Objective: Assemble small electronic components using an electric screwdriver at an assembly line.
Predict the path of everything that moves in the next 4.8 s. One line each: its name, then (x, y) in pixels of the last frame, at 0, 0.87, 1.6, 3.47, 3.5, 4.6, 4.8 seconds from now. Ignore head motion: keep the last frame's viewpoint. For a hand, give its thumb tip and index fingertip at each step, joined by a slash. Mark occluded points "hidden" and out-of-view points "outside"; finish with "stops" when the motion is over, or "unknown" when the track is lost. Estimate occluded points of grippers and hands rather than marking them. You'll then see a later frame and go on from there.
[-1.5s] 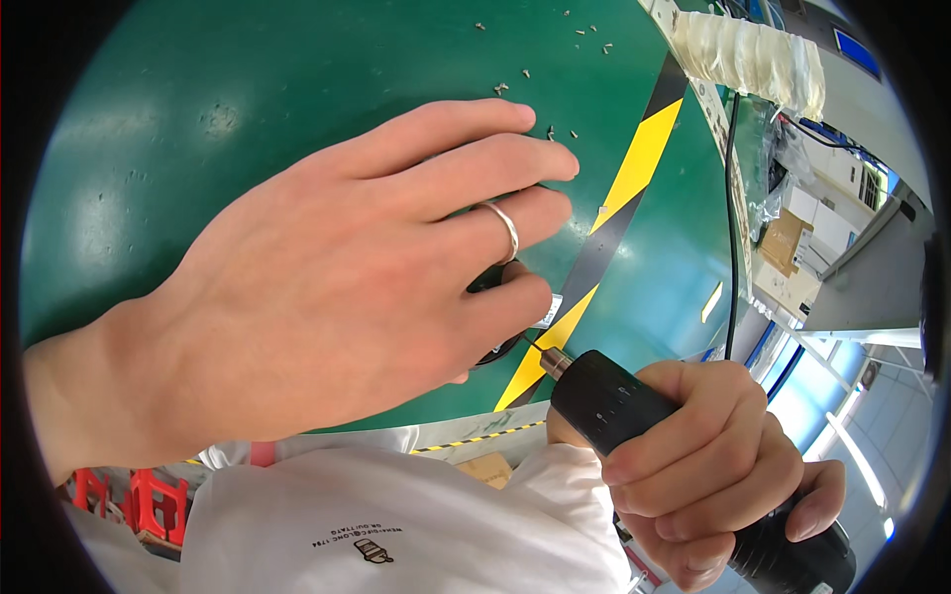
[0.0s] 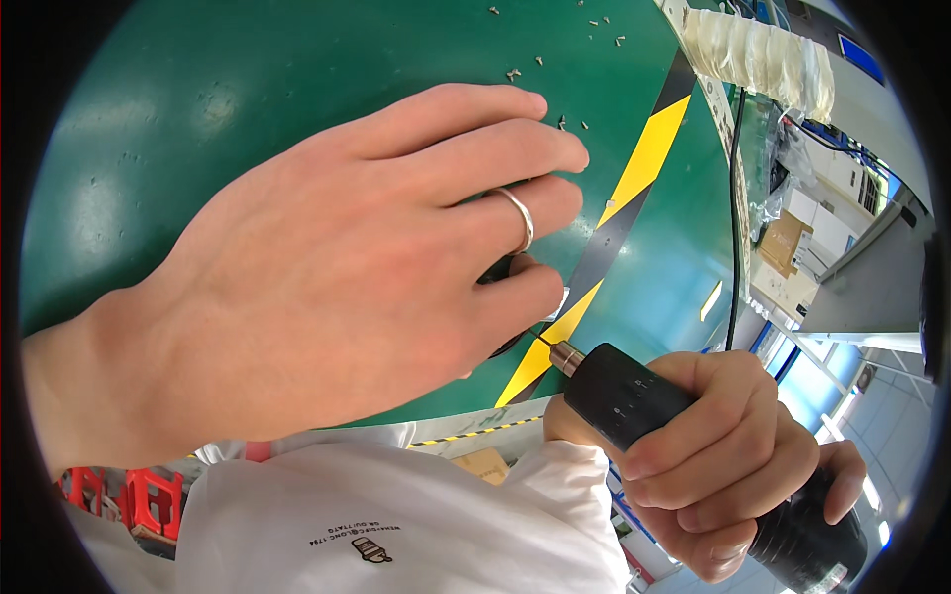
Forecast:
black electric screwdriver: (710, 463) (709, 467) (755, 447) (763, 500) (763, 493) (773, 482) (775, 487)
round black electronic module: (511, 307) (512, 305) (507, 366) (198, 320) hidden hidden hidden
left hand: (454, 354)/(509, 290) (467, 339)/(511, 282) unknown
right hand: (731, 560)/(834, 494) (718, 577)/(838, 528) (736, 450)/(818, 403) (762, 520)/(813, 438) (758, 506)/(814, 434) (715, 472)/(813, 425) (693, 479)/(811, 437)

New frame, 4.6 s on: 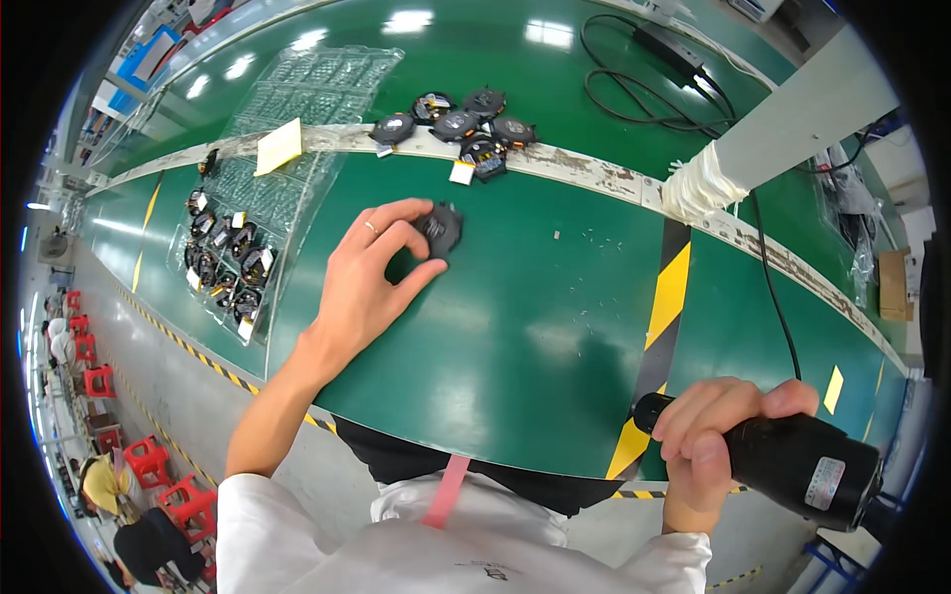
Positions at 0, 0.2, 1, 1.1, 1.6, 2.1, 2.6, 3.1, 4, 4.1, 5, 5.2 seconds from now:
black electric screwdriver: (761, 453) (752, 450) (717, 454) (709, 451) (669, 424) (668, 428) (664, 423) (679, 436) (675, 431) (670, 429) (663, 435) (680, 441)
round black electronic module: (438, 229) (441, 256) (577, 418) (586, 411) (584, 410) (583, 414) (584, 416) (586, 416) (593, 422) (591, 422) hidden hidden
left hand: (436, 266)/(414, 251) (428, 272)/(417, 268) (556, 443)/(621, 390) (561, 440)/(631, 389) (563, 434)/(610, 395) (564, 432)/(606, 398) (570, 429)/(606, 395) (572, 429)/(606, 400) (559, 430)/(590, 396) (559, 428)/(590, 395) (566, 429)/(590, 394) (571, 429)/(593, 395)
right hand: (690, 443)/(778, 395) (669, 445)/(766, 400) (687, 483)/(777, 427) (676, 485)/(767, 427) (650, 469)/(724, 395) (654, 468)/(724, 399) (652, 461)/(716, 399) (666, 478)/(744, 424) (671, 467)/(745, 404) (667, 464)/(742, 401) (654, 480)/(720, 424) (681, 484)/(746, 428)

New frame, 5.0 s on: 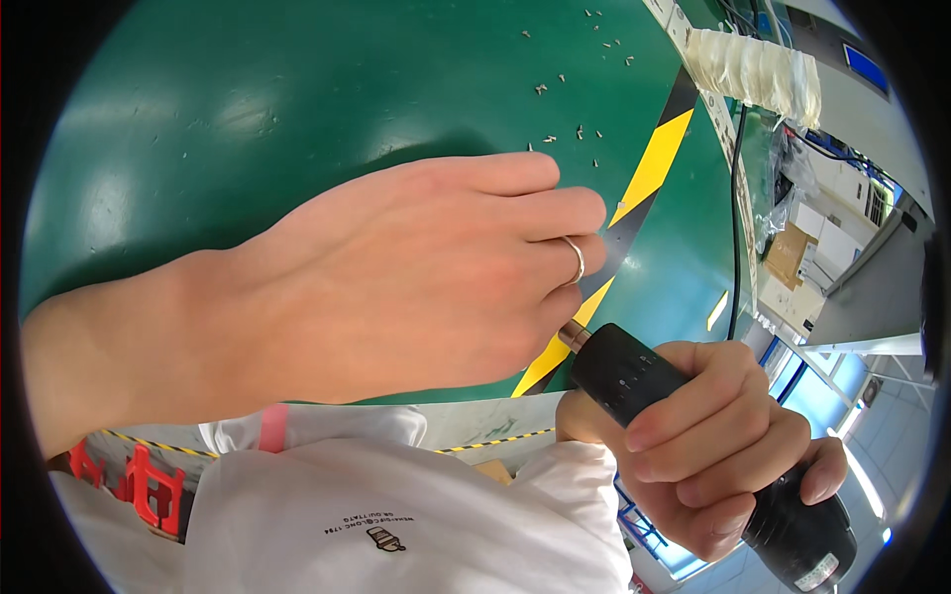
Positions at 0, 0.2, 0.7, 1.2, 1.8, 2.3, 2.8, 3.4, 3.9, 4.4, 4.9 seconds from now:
black electric screwdriver: (716, 450) (722, 449) (716, 451) (701, 458) (681, 471) (703, 466) (765, 437) (762, 433) (769, 453) (790, 471) (763, 478)
round black electronic module: hidden hidden (531, 345) (526, 350) (522, 356) (528, 356) (511, 344) hidden hidden hidden hidden
left hand: (459, 332)/(512, 284) (470, 336)/(521, 290) (497, 319)/(540, 281) (473, 322)/(514, 290) (473, 324)/(507, 290) (477, 322)/(509, 287) (525, 324)/(542, 249) unknown
right hand: (729, 546)/(820, 484) (751, 543)/(826, 481) (734, 534)/(827, 471) (704, 551)/(813, 482) (690, 570)/(827, 524) (707, 553)/(821, 494) (789, 474)/(843, 434) (754, 418)/(816, 380) (753, 445)/(808, 391) (751, 461)/(823, 413) (706, 525)/(818, 464)

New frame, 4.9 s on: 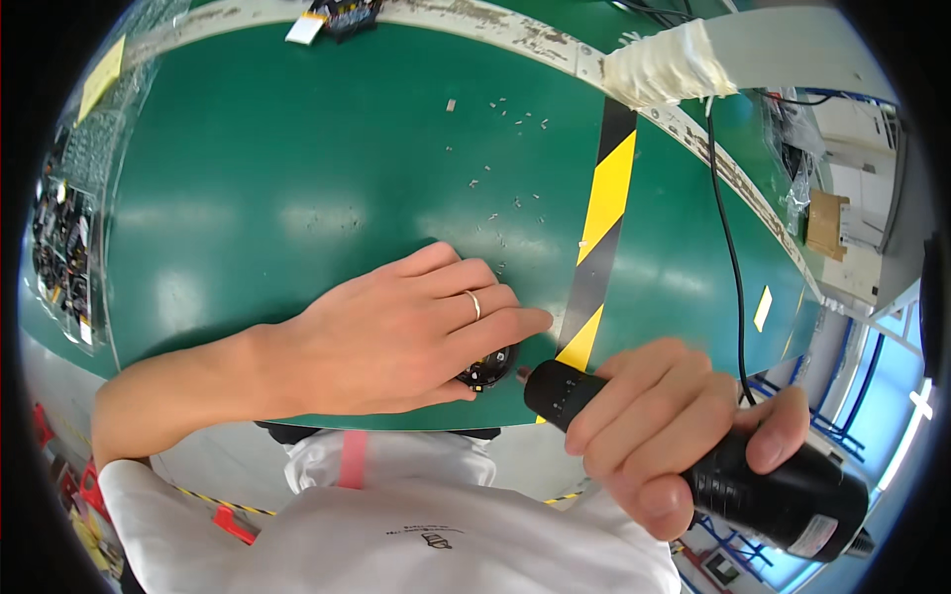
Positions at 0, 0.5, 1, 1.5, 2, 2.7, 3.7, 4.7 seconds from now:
black electric screwdriver: (695, 453) (625, 455) (544, 495) (616, 486) (701, 422) (663, 419) (653, 406) (649, 388)
round black electronic module: (486, 365) (496, 376) (490, 368) (484, 358) (478, 348) (514, 335) stops
left hand: (467, 399)/(540, 323) (464, 388)/(523, 320) (475, 378)/(522, 323) (476, 379)/(512, 334) (482, 301)/(489, 245) (471, 354)/(481, 343) (468, 358)/(479, 342) (448, 363)/(469, 333)
right hand: (640, 502)/(770, 434) (606, 524)/(733, 459) (542, 572)/(654, 582) (600, 569)/(727, 542) (742, 489)/(825, 417) (658, 484)/(785, 409) (659, 478)/(754, 407) (672, 460)/(775, 357)

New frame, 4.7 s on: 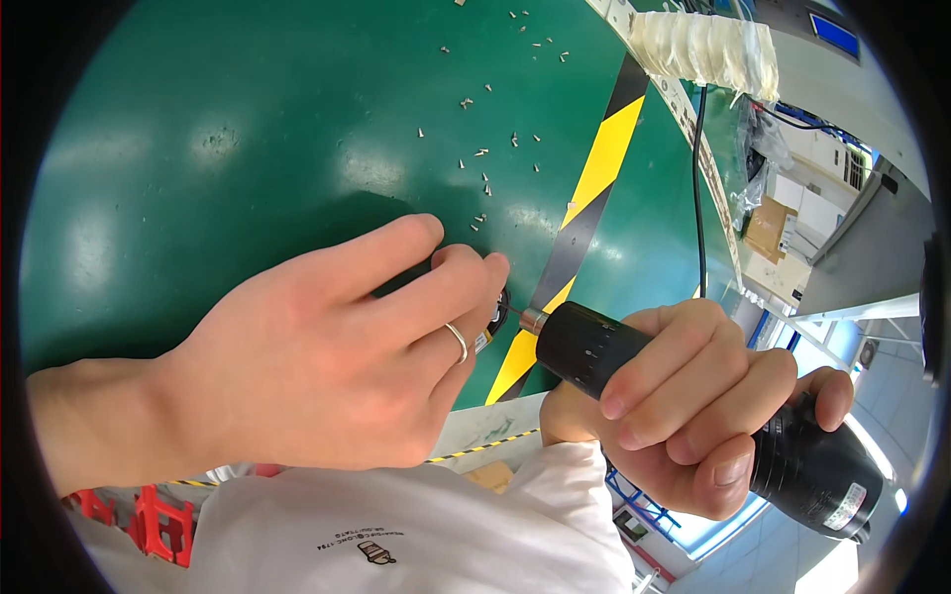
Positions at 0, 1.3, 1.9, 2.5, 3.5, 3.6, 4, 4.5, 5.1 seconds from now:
black electric screwdriver: (701, 413) (695, 426) (694, 423) (692, 420) (758, 434) (757, 431) (743, 419) (748, 443) (746, 467)
left hand: (393, 340)/(422, 303) (414, 339)/(425, 313) (413, 343)/(435, 318) (413, 336)/(432, 314) (448, 314)/(496, 204) (446, 338)/(495, 205) unknown
right hand: (721, 491)/(842, 404) (725, 514)/(823, 439) unknown

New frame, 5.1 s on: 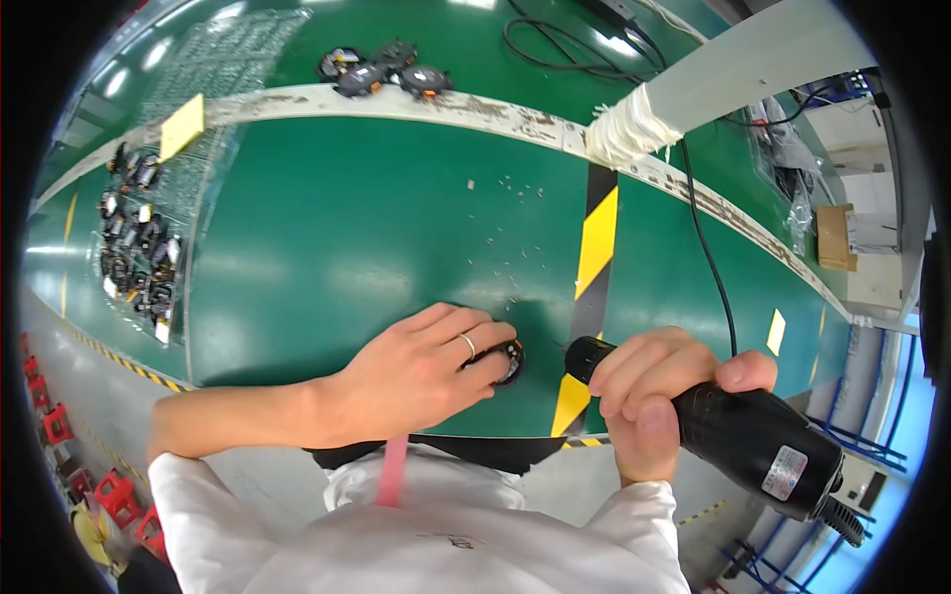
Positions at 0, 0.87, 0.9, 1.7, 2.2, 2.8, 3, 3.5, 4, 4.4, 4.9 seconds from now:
black electric screwdriver: (706, 419) (630, 384) (628, 385) (589, 380) (642, 381) (612, 382) (615, 391) (601, 385) (599, 401) (662, 414) (614, 412)
round black electronic module: (498, 361) (513, 357) (513, 358) (513, 352) (516, 348) (510, 343) (500, 345) (499, 348) (501, 351) (510, 340) (498, 343)
left hand: (478, 390)/(499, 364) (494, 385)/(524, 343) (494, 385)/(523, 344) (489, 386)/(509, 372) (497, 386)/(506, 370) (492, 395)/(532, 339) (491, 389)/(525, 343) (491, 389)/(524, 344) (493, 391)/(523, 347) (498, 364)/(509, 334) (490, 379)/(513, 357)
right hand: (624, 407)/(732, 369) (597, 423)/(688, 355) (597, 423)/(687, 354) (588, 418)/(658, 333) (653, 417)/(723, 348) (611, 428)/(688, 336) (609, 436)/(703, 357) (608, 436)/(688, 327) (592, 459)/(676, 376) (690, 467)/(768, 391) (616, 466)/(721, 388)

